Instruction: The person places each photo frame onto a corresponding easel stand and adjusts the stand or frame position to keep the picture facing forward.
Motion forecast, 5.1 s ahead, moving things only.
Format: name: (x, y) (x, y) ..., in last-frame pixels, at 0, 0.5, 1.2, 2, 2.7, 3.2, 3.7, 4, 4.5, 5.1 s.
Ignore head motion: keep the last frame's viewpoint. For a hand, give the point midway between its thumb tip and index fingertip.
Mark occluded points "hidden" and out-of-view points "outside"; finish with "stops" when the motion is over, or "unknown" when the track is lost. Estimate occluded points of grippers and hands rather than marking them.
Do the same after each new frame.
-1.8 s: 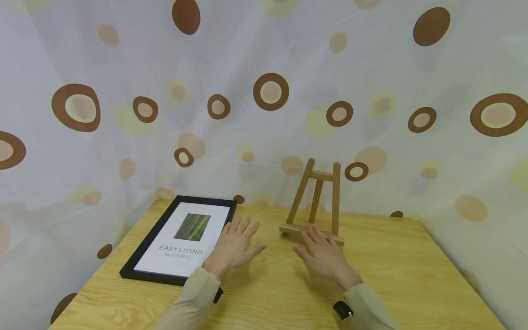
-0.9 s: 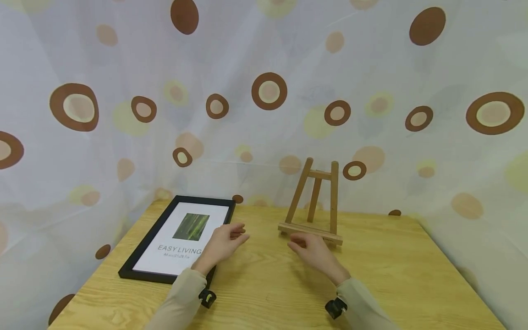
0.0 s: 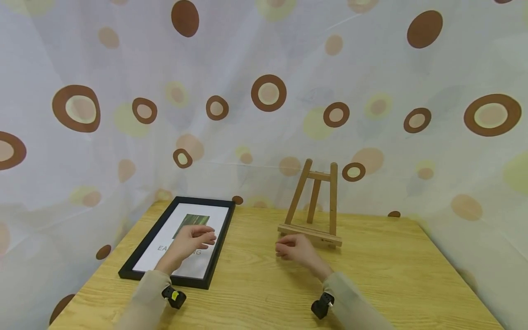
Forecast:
black photo frame: (184, 237) (184, 237) (184, 237) (184, 237) (183, 236) (184, 237) (191, 236) (192, 232) (200, 223) (212, 213)
left hand: (222, 230) (198, 230) (163, 229) (151, 242) (151, 240) (153, 242) (161, 241) (158, 242) (161, 242) (176, 238)
right hand: (282, 241) (268, 247) (244, 253) (225, 255) (229, 251) (226, 256) (231, 262) (234, 261) (243, 257) (255, 249)

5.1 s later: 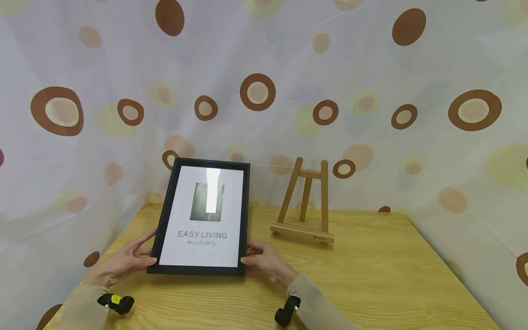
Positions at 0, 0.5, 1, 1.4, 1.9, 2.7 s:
black photo frame: (204, 214) (212, 207) (223, 199) (235, 196) (248, 191) (271, 181)
left hand: (167, 241) (178, 240) (191, 235) (204, 231) (217, 226) (237, 214)
right hand: (249, 249) (258, 240) (270, 232) (280, 231) (293, 227) (313, 220)

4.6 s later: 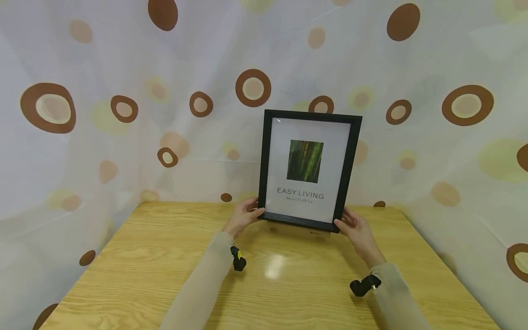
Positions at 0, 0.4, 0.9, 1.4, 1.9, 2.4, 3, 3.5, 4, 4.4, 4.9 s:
black photo frame: (304, 174) (304, 176) (304, 177) (304, 177) (304, 177) (300, 177) (291, 176) (285, 176) (278, 175) (275, 173) (273, 172)
left hand: (270, 202) (271, 202) (271, 204) (272, 208) (272, 210) (268, 212) (262, 213) (256, 213) (250, 213) (248, 212) (245, 209)
right hand: (341, 210) (341, 210) (340, 211) (339, 213) (339, 212) (336, 211) (330, 210) (324, 210) (317, 208) (314, 206) (311, 203)

